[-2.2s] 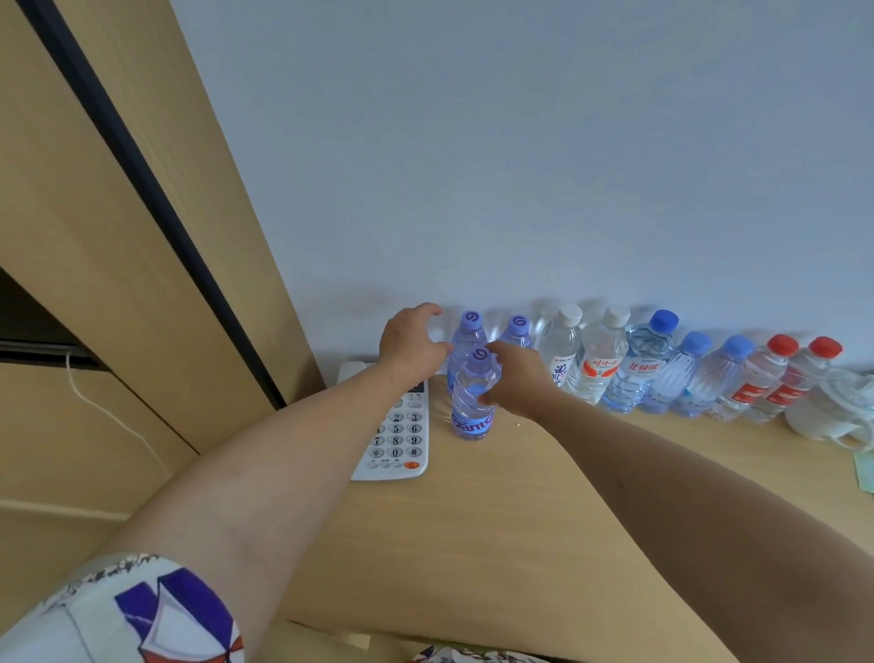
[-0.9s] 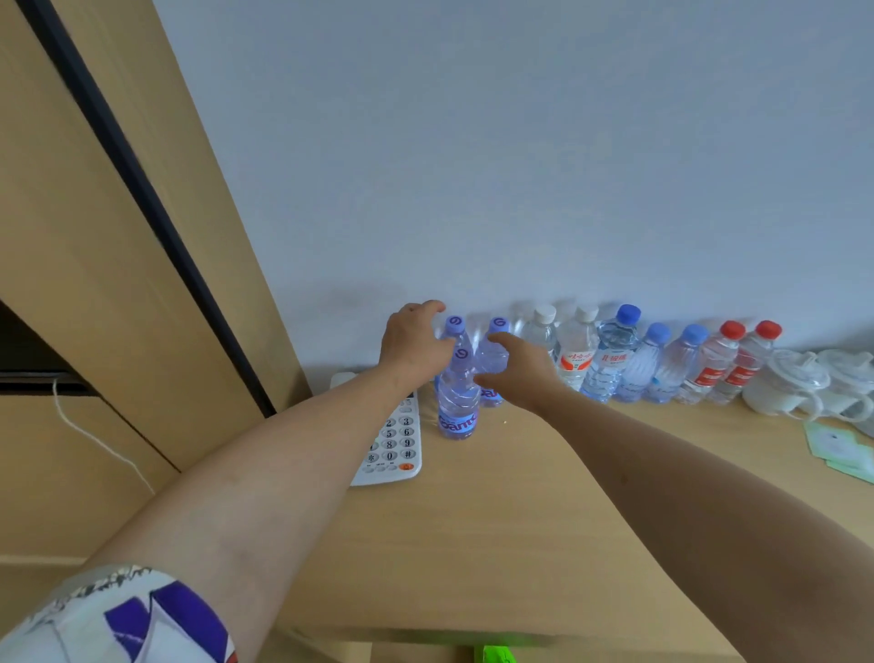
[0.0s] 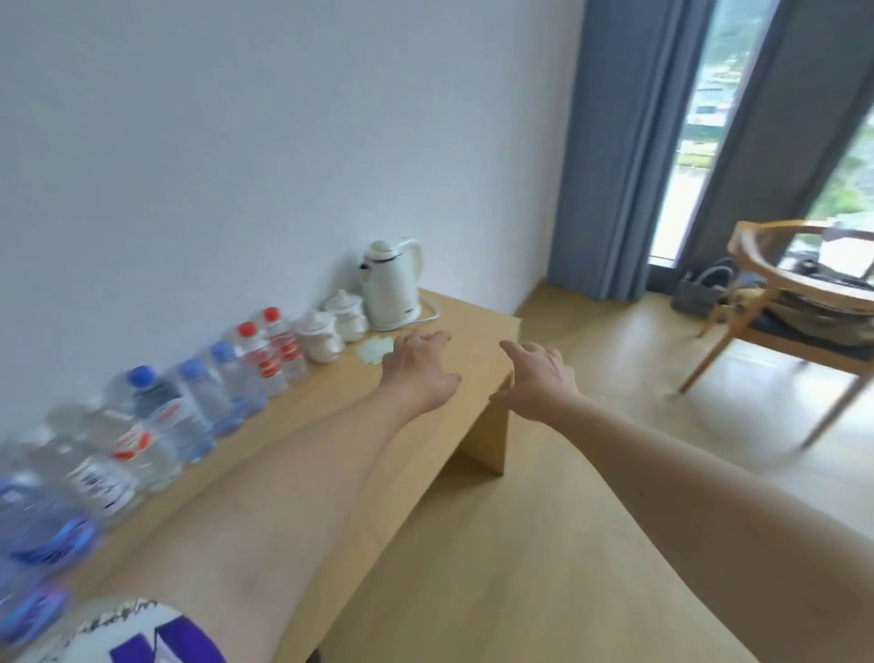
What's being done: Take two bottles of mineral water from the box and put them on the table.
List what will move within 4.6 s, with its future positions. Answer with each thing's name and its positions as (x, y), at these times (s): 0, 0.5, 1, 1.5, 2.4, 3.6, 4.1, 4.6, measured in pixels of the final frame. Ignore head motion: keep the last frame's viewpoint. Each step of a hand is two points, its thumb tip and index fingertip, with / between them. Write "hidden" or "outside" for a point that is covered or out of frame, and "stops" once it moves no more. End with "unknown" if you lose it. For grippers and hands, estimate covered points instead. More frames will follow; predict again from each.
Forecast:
left hand: (461, 373)/(446, 335) (797, 384)/(777, 343) outside outside outside outside outside outside
right hand: (489, 393)/(502, 343) (815, 411)/(846, 364) outside outside outside outside outside outside

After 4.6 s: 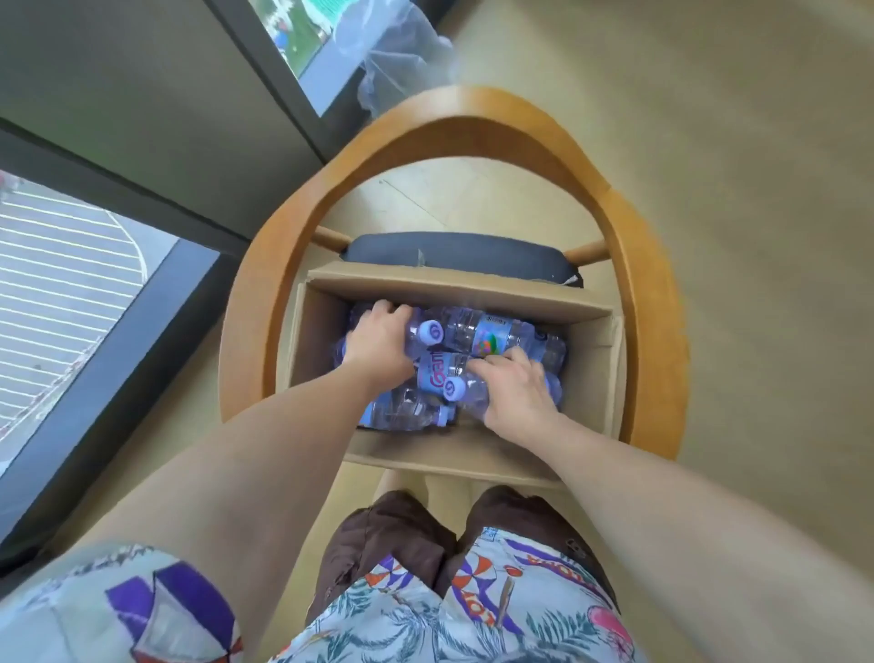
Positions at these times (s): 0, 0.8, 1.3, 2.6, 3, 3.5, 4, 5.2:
purple-capped Ganten water bottle: (400, 329) (84, 593) outside outside outside outside outside outside
purple-capped Ganten water bottle: (500, 391) (183, 494) outside outside outside outside outside outside
left hand: (406, 359)/(405, 325) (125, 590)/(53, 574) outside outside outside outside outside outside
right hand: (479, 400)/(470, 370) (154, 535)/(119, 457) outside outside outside outside outside outside

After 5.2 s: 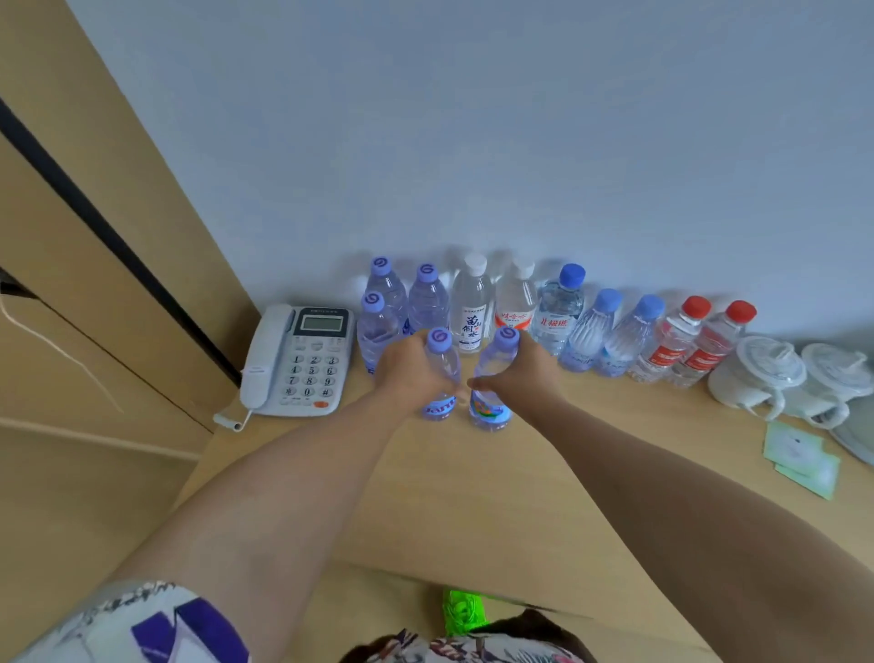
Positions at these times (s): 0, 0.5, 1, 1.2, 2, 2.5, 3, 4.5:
purple-capped Ganten water bottle: (438, 375) (434, 357) (421, 354) (422, 352) (419, 355) (418, 356) (419, 357) hidden
purple-capped Ganten water bottle: (494, 380) (477, 351) (464, 351) (459, 348) (455, 350) (454, 352) (454, 348) (477, 441)
left hand: (462, 384)/(445, 354) (450, 348)/(442, 329) (426, 327)/(425, 322) (427, 328)/(427, 317) (432, 338)/(426, 314) (433, 335)/(425, 314) (433, 333)/(428, 311) outside
right hand: (467, 383)/(497, 348) (458, 352)/(486, 327) (454, 354)/(480, 334) (452, 354)/(479, 322) (461, 350)/(480, 315) (450, 350)/(471, 320) (461, 347)/(476, 317) outside

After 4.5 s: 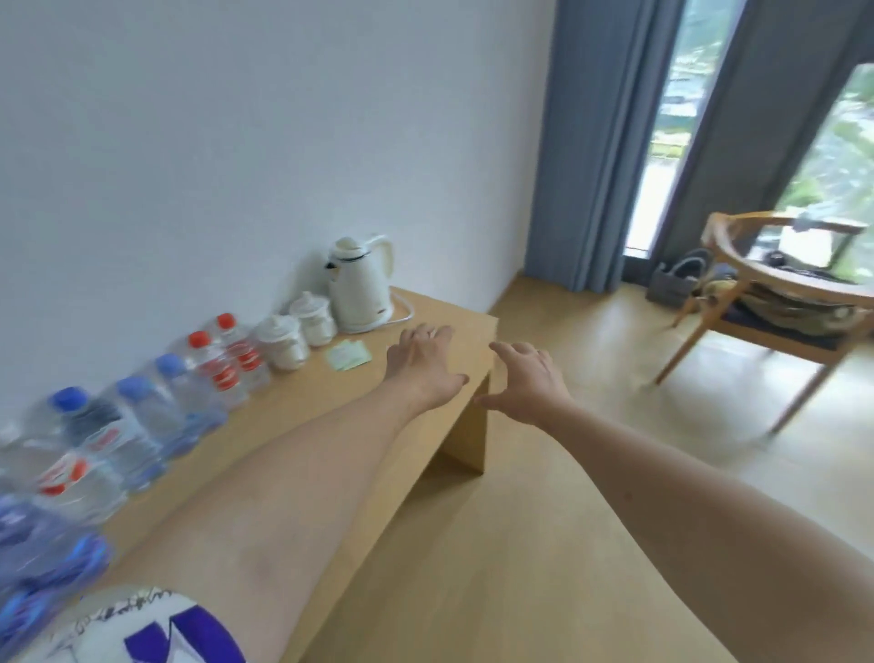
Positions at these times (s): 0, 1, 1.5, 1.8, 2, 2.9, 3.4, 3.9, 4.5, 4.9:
left hand: (470, 374)/(449, 327) outside outside outside outside outside outside outside outside outside
right hand: (473, 398)/(493, 339) outside outside outside outside outside outside outside outside outside

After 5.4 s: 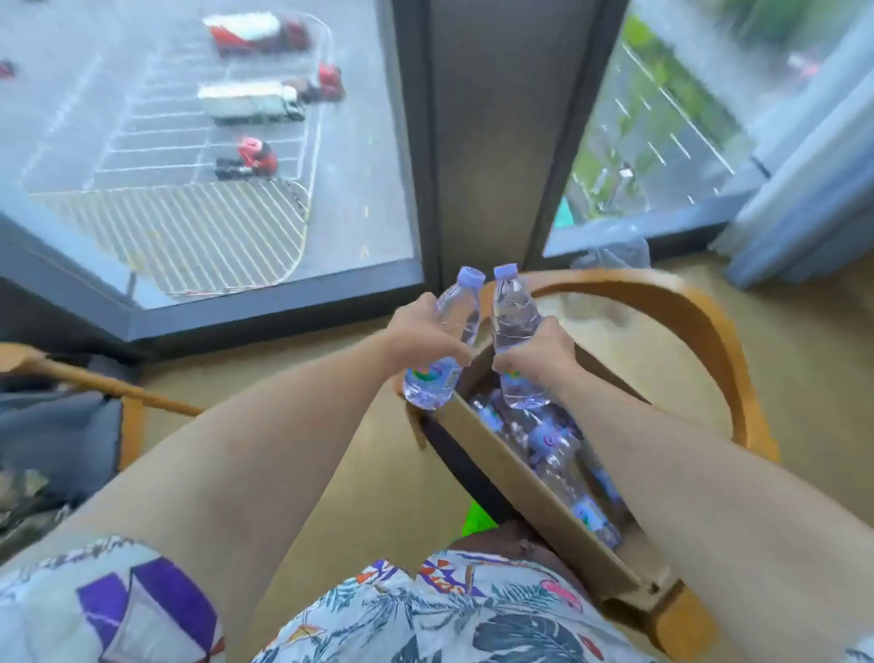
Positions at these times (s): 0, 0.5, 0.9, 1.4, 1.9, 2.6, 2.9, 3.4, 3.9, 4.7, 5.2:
purple-capped Ganten water bottle: (444, 342) outside outside hidden hidden hidden hidden hidden hidden hidden hidden
purple-capped Ganten water bottle: (519, 339) (0, 498) outside hidden hidden hidden hidden hidden hidden hidden hidden
left hand: (470, 358)/(447, 326) outside outside unknown
right hand: (491, 364)/(526, 339) outside/(21, 474) outside unknown

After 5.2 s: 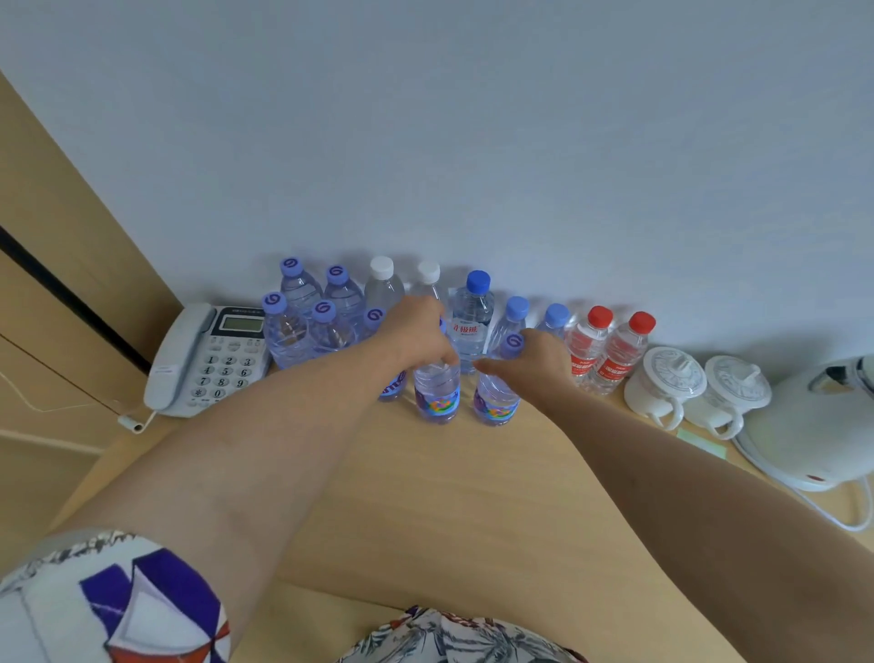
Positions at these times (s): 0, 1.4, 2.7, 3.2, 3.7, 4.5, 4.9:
purple-capped Ganten water bottle: (437, 376) (430, 364) (430, 364) (427, 362) (425, 339) hidden hidden
purple-capped Ganten water bottle: (501, 380) (476, 365) (475, 366) (472, 366) (463, 399) hidden hidden
left hand: (453, 364)/(431, 341) (450, 350)/(430, 337) (458, 350)/(430, 321) (432, 338)/(426, 325) (533, 368)/(536, 322) unknown
right hand: (474, 360)/(517, 360) (466, 353)/(484, 341) (462, 356)/(485, 336) (463, 352)/(483, 334) (554, 411)/(600, 358) unknown

